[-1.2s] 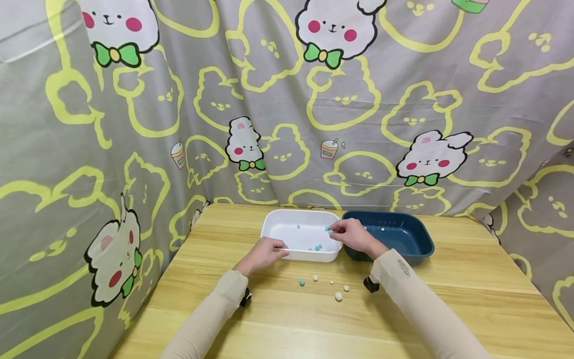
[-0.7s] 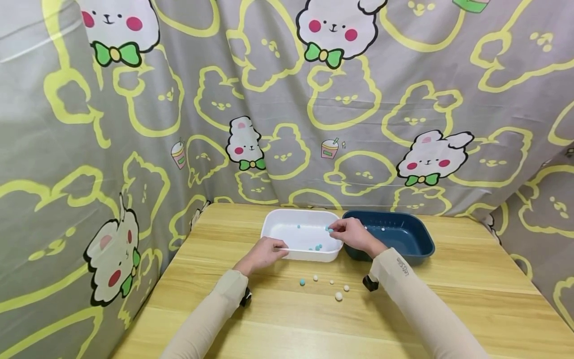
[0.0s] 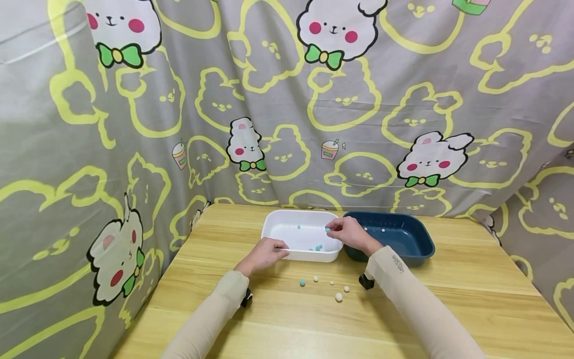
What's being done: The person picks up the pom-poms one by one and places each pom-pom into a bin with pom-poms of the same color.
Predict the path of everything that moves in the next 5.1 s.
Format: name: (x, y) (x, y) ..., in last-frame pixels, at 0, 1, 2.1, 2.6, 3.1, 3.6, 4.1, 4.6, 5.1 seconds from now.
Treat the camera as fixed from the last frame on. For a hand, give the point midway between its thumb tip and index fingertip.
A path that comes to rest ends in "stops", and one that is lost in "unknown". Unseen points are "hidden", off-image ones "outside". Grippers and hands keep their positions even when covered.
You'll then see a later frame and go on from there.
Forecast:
light blue pom-pom: (327, 230) (325, 228) (316, 243) stops
right hand: (328, 233) (324, 230) (324, 226) (324, 229) (316, 250) (307, 274) (301, 284) stops

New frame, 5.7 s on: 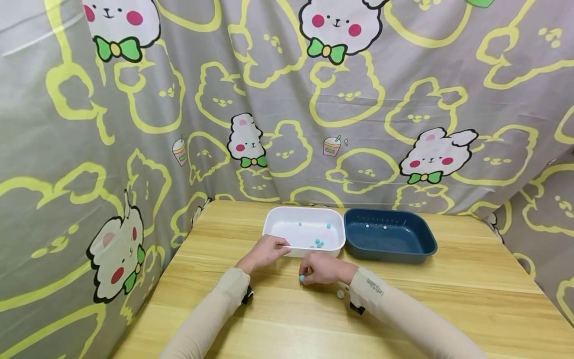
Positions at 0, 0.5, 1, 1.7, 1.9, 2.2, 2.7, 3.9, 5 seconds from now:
light blue pom-pom: (302, 278) (308, 270) (314, 256) (319, 240) (321, 236) (321, 232) (324, 228) (327, 221) (319, 232)
right hand: (302, 283) (308, 273) (314, 261) (319, 243) (320, 240) (321, 235) (324, 231) (327, 224) (328, 221)

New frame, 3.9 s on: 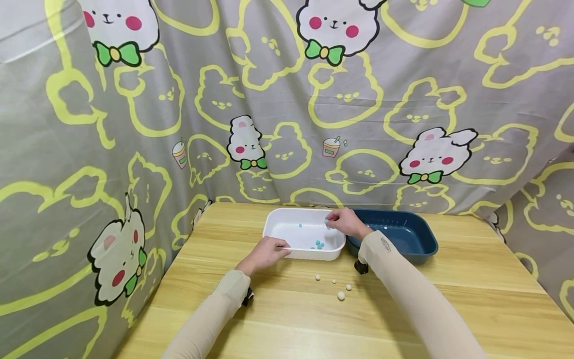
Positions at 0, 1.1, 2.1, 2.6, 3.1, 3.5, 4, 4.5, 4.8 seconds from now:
light blue pom-pom: (326, 221) (318, 233) stops
left hand: (291, 254) (291, 254) (300, 249) (314, 268) (319, 281) (320, 280) (319, 283) (324, 282) (329, 278)
right hand: (327, 224) (328, 222) (369, 233) (401, 250) (409, 257) stops

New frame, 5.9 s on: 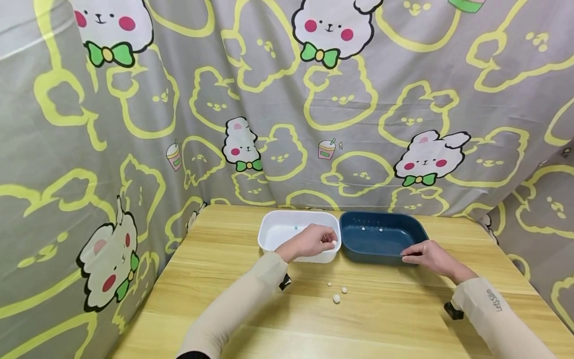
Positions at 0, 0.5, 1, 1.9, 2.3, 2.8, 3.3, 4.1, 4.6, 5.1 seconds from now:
medium white pom-pom: (335, 242) (342, 233) (349, 226) (348, 226) (351, 224) stops
left hand: (336, 246) (345, 236) (351, 230) (351, 230) (354, 229) (352, 224) (345, 234) (336, 277) (329, 287) (329, 288)

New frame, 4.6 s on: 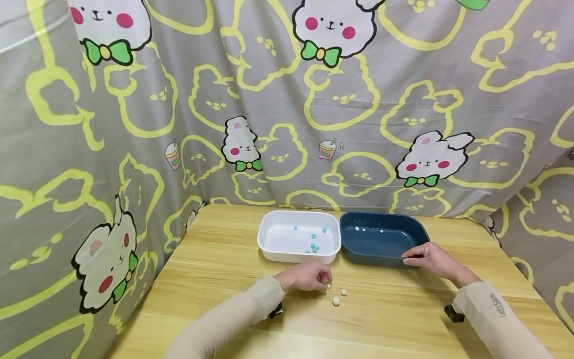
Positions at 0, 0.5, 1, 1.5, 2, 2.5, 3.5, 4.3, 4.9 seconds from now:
small white pom-pom: (329, 285) (329, 285) (330, 287) (333, 283) (338, 278) (342, 266) (353, 247) (358, 235) (357, 233)
left hand: (329, 289) (329, 290) (330, 292) (333, 289) (340, 282) (343, 270) (355, 250) (360, 239) (360, 237)

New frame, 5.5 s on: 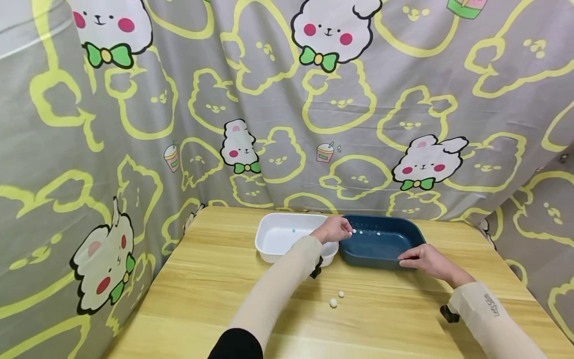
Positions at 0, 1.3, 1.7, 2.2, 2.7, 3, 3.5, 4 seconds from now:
left hand: (353, 237) (342, 249) (337, 272) (329, 296) (331, 308) (333, 310) (334, 312) (333, 303)

